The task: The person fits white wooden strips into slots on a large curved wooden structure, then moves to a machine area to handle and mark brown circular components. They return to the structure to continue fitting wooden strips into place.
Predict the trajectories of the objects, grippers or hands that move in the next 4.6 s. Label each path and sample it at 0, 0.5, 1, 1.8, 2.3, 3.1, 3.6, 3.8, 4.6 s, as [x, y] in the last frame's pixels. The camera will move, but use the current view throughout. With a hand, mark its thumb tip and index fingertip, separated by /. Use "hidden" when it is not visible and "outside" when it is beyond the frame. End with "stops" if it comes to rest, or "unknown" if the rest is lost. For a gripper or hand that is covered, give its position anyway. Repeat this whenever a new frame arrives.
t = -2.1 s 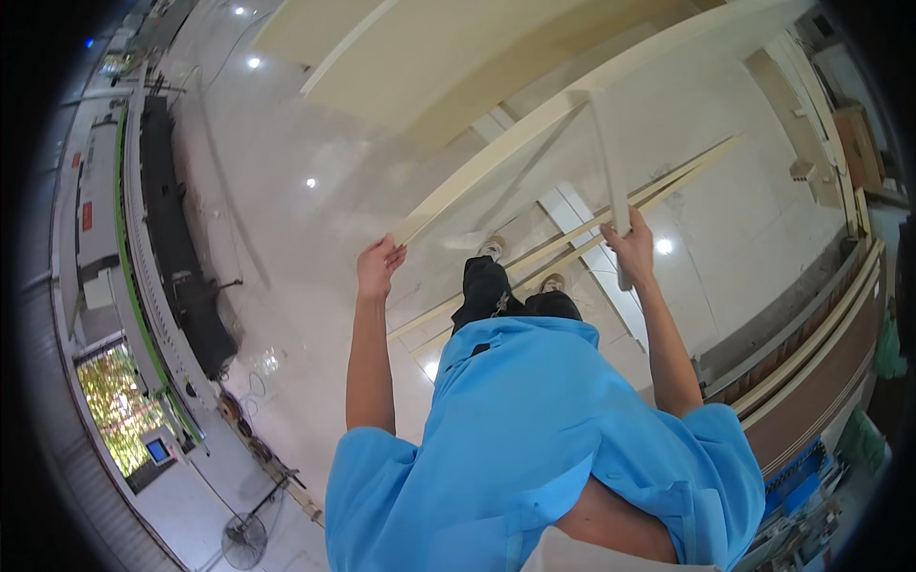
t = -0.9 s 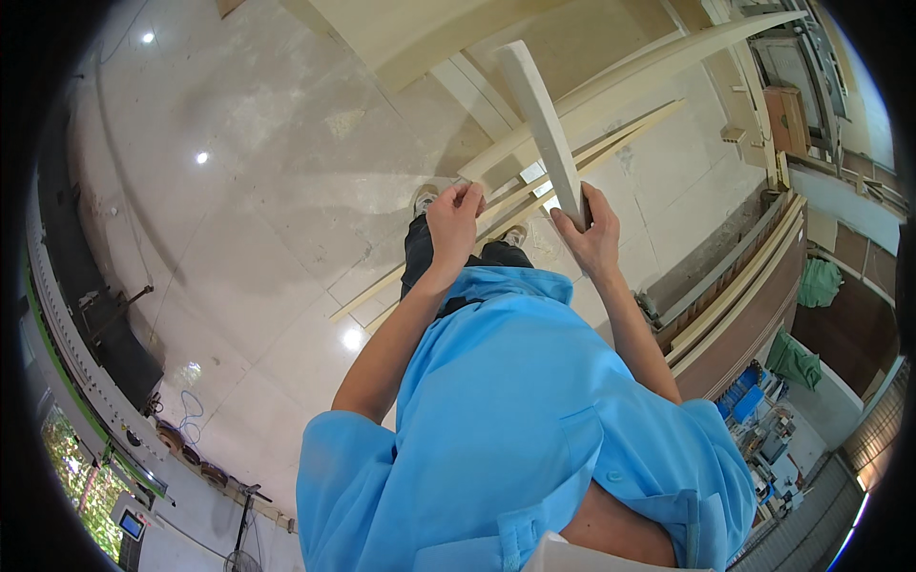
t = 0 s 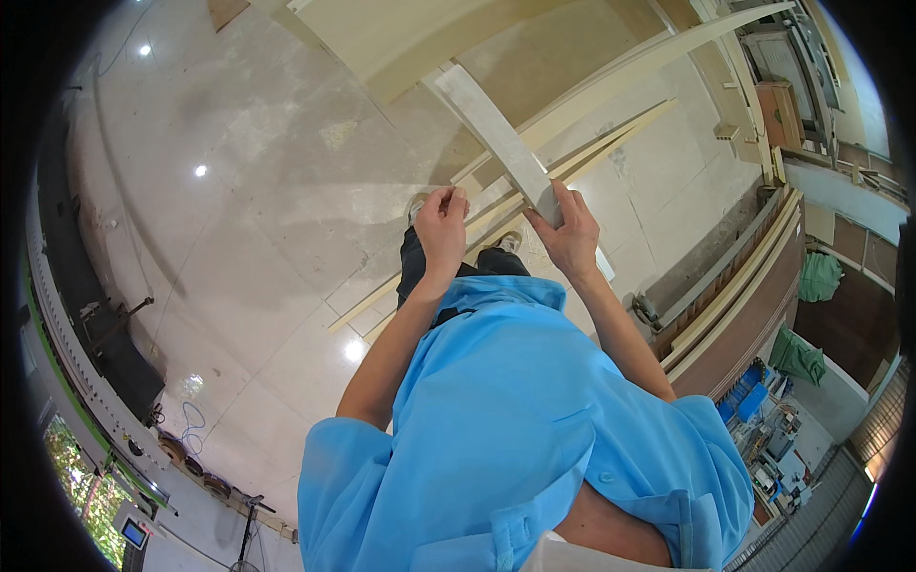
short white wooden strip: [511, 150] [506, 153] [505, 147] [494, 154] [549, 137] [571, 134] [577, 120] [613, 102] [675, 49]
left hand: [460, 190]/[463, 194] [459, 187]/[463, 193] [458, 187]/[463, 193] [448, 186]/[454, 195] [445, 185]/[449, 195] [488, 140]/[480, 141] [510, 122]/[499, 128] [533, 97]/[516, 105] [622, 40]/[594, 41]
right hand: [530, 213]/[551, 181] [523, 217]/[545, 185] [525, 212]/[547, 181] [520, 217]/[538, 181] [554, 188]/[579, 160] [576, 185]/[597, 158] [585, 171]/[607, 147] [614, 148]/[633, 129] [682, 87]/[693, 73]

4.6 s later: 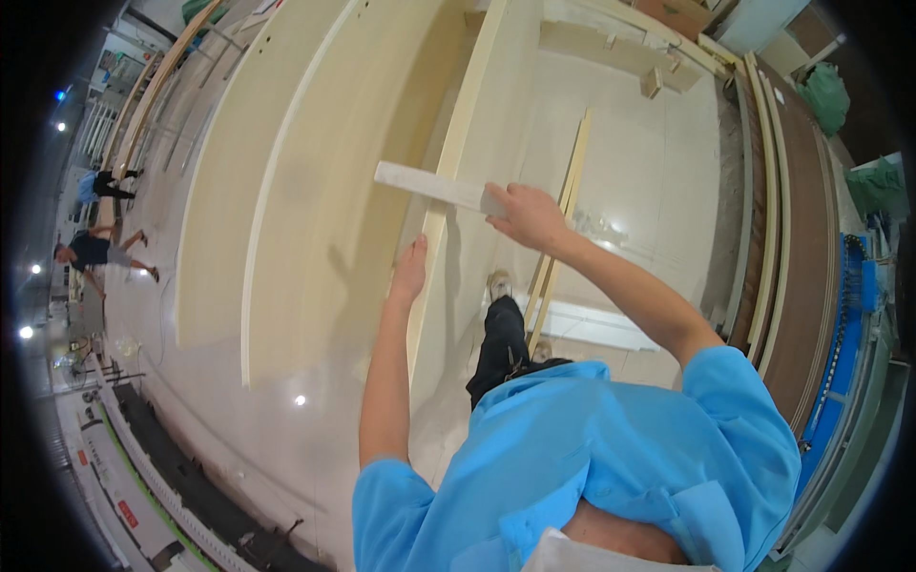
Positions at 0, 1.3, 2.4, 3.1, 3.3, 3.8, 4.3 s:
short white wooden strip: [454, 193] outside outside outside outside outside outside
left hand: [420, 232]/[419, 235] [488, 20]/[486, 36] outside outside outside outside outside
right hand: [493, 220]/[492, 188] [544, 9]/outside outside outside outside outside outside

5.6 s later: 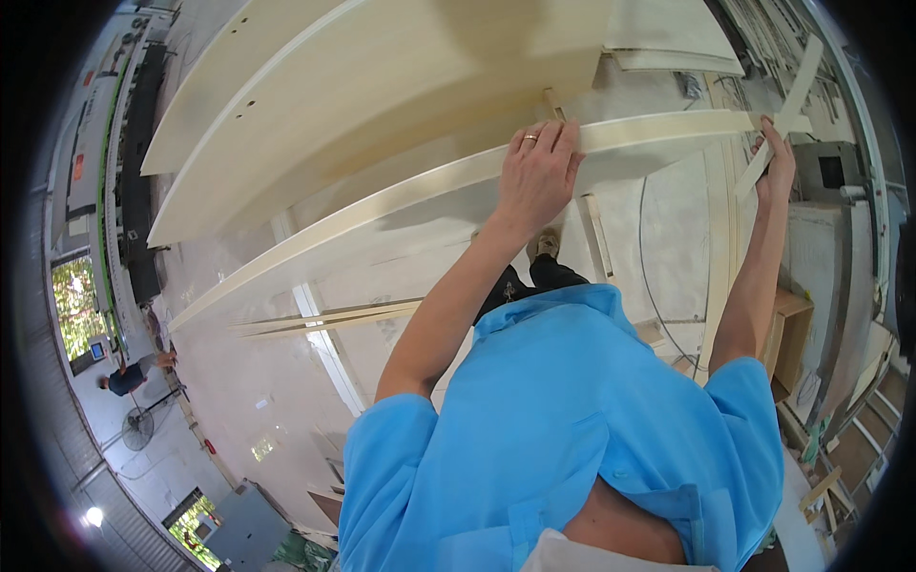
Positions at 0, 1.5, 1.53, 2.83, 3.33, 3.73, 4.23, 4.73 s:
short white wooden strip: [781, 123] [709, 155] [708, 155] [456, 200] [382, 233] [346, 250] [427, 188] [670, 155]
left hand: [582, 154]/[575, 124] [528, 175]/[528, 147] [529, 172]/[528, 145] [385, 218]/[370, 195] [343, 230]/[330, 212] [296, 241]/[290, 231] [353, 210]/[346, 193] [578, 156]/[580, 124]
right hand: [767, 124]/[761, 119] [707, 213]/[729, 175] [704, 212]/[725, 173] [488, 272]/[485, 223] [428, 287]/[411, 244] [391, 293]/[367, 256] [462, 259]/[459, 211] [664, 228]/[685, 188]

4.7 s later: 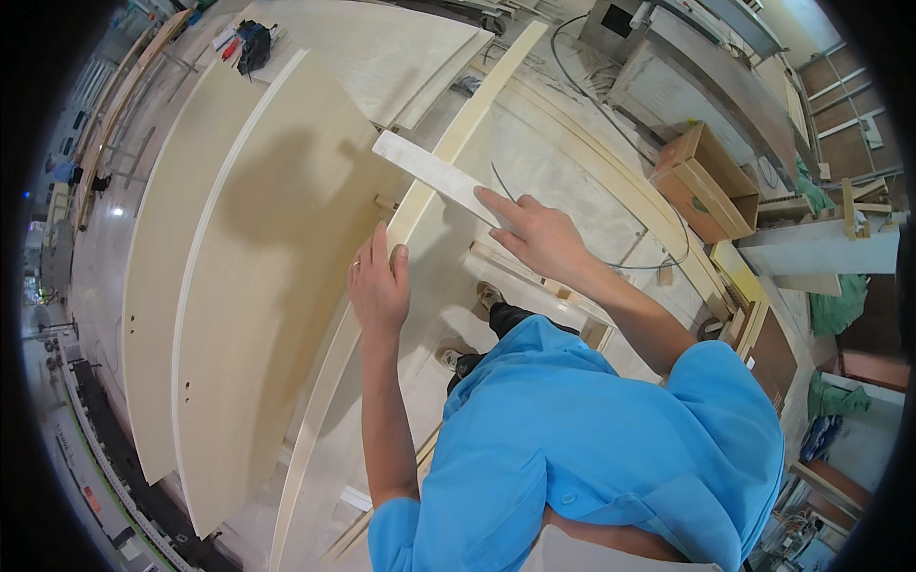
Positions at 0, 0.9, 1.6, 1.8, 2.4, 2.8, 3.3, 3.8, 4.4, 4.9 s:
short white wooden strip: [451, 183] [495, 110] [424, 213] [395, 303] [326, 473] [296, 523] [282, 540] [286, 550] [278, 557] [283, 564]
left hand: [399, 251]/[381, 227] [419, 219]/[408, 189] [382, 299]/[355, 280] [400, 385]/[374, 381] [475, 519]/[467, 519] [453, 568]/[450, 564] outside outside outside [266, 569]/[268, 569]
right hand: [500, 235]/[484, 192] [535, 158]/[522, 120] [489, 244]/[458, 199] [447, 314]/[408, 275] [349, 481]/[312, 458] [324, 528]/[294, 513] [308, 549]/[284, 535] [297, 555]/[277, 544] [296, 567]/[282, 555] [296, 571]/[282, 562]

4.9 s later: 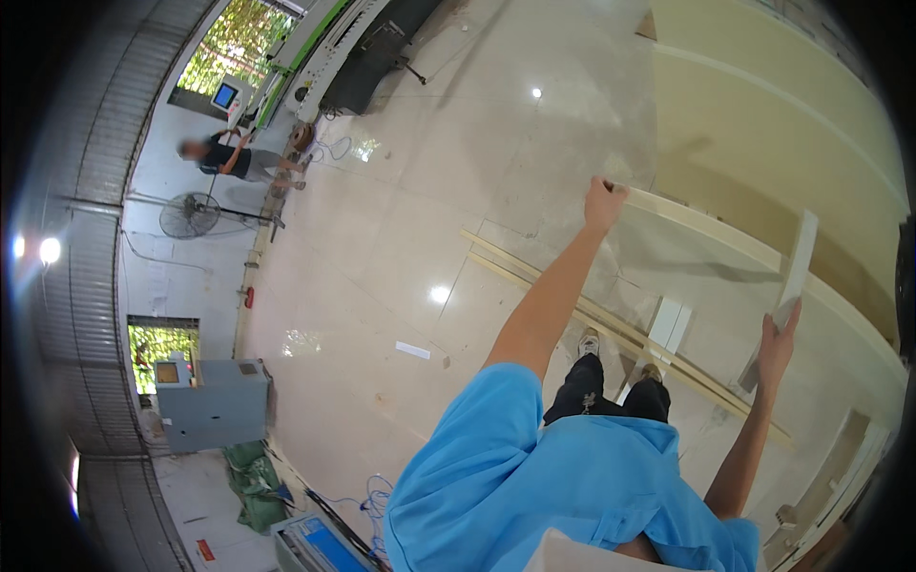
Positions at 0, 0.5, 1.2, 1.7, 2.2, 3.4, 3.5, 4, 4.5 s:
short white wooden strip: [789, 297] [780, 299] [764, 293] [759, 294] [755, 295] [757, 304] [745, 296] [581, 305] [462, 308]
left hand: [625, 189]/[609, 188] [634, 193]/[629, 205] [637, 197]/[633, 209] [636, 201]/[630, 211] [625, 201]/[620, 209] [459, 380]/[464, 381] [429, 353]/[440, 345] [255, 560]/[281, 555] [315, 499]/[334, 500]
right hand: [772, 318]/[799, 301] [762, 308]/[792, 299] [745, 311]/[776, 296] unknown

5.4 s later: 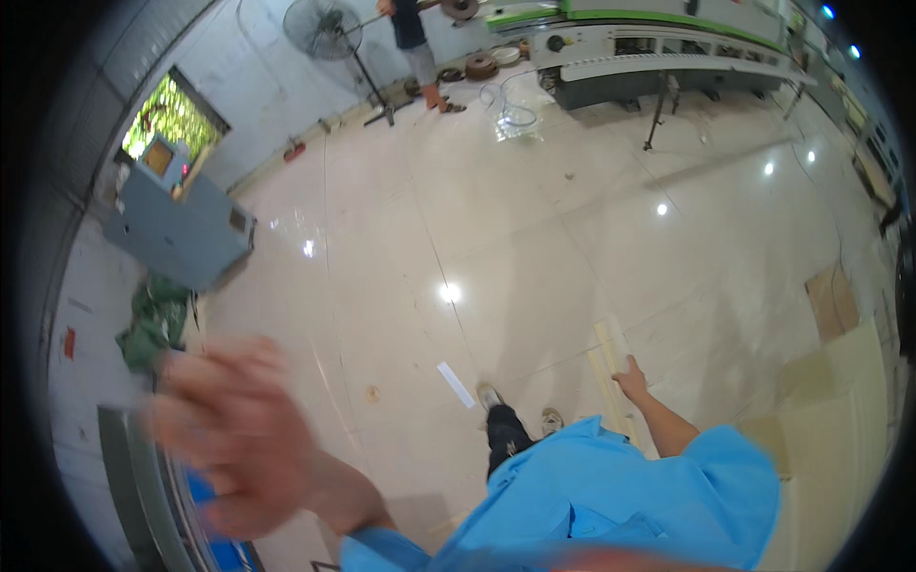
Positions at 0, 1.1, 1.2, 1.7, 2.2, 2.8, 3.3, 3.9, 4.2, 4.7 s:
short white wooden strip: [624, 357] [486, 229] [480, 233] [610, 274] [607, 407] [577, 556] outside [663, 571] [672, 546] [545, 439]
right hand: [613, 377]/[630, 355] [482, 238]/[486, 226] [483, 246]/[485, 227] [592, 277]/[617, 271] [583, 446]/[597, 454] [566, 551]/[561, 561] [585, 570]/outside outside [667, 557]/[675, 551] [557, 475]/[575, 433]

